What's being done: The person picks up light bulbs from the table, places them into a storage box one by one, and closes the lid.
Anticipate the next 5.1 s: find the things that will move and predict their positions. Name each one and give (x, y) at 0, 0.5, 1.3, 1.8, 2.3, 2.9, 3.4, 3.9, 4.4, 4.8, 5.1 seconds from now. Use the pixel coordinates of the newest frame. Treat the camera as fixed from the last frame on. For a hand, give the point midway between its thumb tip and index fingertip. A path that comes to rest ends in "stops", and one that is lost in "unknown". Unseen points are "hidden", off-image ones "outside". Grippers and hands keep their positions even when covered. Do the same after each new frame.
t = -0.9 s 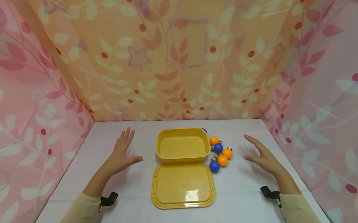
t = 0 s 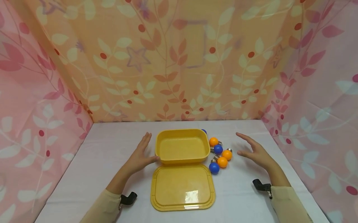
orange light bulb: (227, 155) (227, 155) (227, 155) (227, 155) (227, 149) (220, 140) (211, 134) (202, 130) (190, 132) (179, 138) (174, 143)
right hand: (236, 144) (232, 145) (229, 151) (229, 154) (232, 150) (224, 141) (215, 134) (206, 128) (192, 128) (180, 134) (174, 139)

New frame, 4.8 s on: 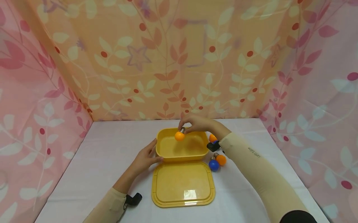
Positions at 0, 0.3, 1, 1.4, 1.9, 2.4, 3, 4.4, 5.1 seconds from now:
orange light bulb: (180, 136) (174, 141) (168, 152) (164, 152) stops
right hand: (181, 132) (174, 137) (167, 149) (167, 146) (181, 136) (201, 138) (215, 146) (222, 159) (224, 158)

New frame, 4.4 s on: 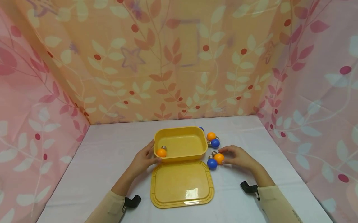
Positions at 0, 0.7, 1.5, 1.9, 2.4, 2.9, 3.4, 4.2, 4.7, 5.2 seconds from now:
orange light bulb: (219, 158) (221, 156) (219, 143) (209, 134) (197, 127) (186, 126) (175, 130) (167, 139) stops
right hand: (219, 158) (221, 156) (219, 143) (209, 135) (197, 128) (185, 125) (175, 130) (166, 138) (167, 136) (187, 130)

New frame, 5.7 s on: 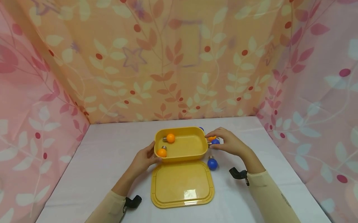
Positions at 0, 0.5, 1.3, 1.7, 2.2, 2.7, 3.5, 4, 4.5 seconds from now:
blue light bulb: (213, 164) (213, 164) (213, 164) (212, 163) (213, 163) (215, 158) (206, 139) (190, 131) (181, 133)
right hand: (208, 143) (211, 153) (211, 160) (212, 161) (211, 162) (213, 156) (204, 138) (187, 130) (178, 132)

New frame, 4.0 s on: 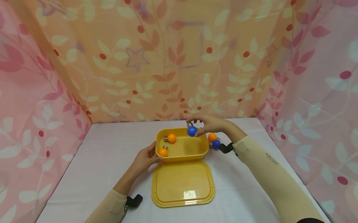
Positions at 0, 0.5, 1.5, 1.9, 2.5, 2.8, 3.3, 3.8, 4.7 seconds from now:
blue light bulb: (192, 131) (183, 133) (173, 145) stops
right hand: (189, 130) (180, 132) (171, 145) (173, 135) (192, 131) (200, 134) (209, 136) (215, 141) (216, 145)

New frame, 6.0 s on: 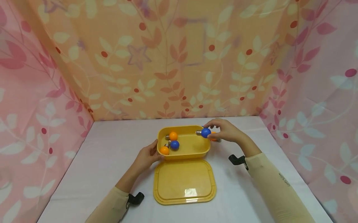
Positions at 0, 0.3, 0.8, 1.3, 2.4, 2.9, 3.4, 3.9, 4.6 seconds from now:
blue light bulb: (205, 133) (201, 133) (191, 134) (184, 139) (177, 150) (179, 152) stops
right hand: (205, 134) (200, 133) (190, 135) (182, 140) (175, 152) (178, 141) (192, 130) (208, 127) (218, 133)

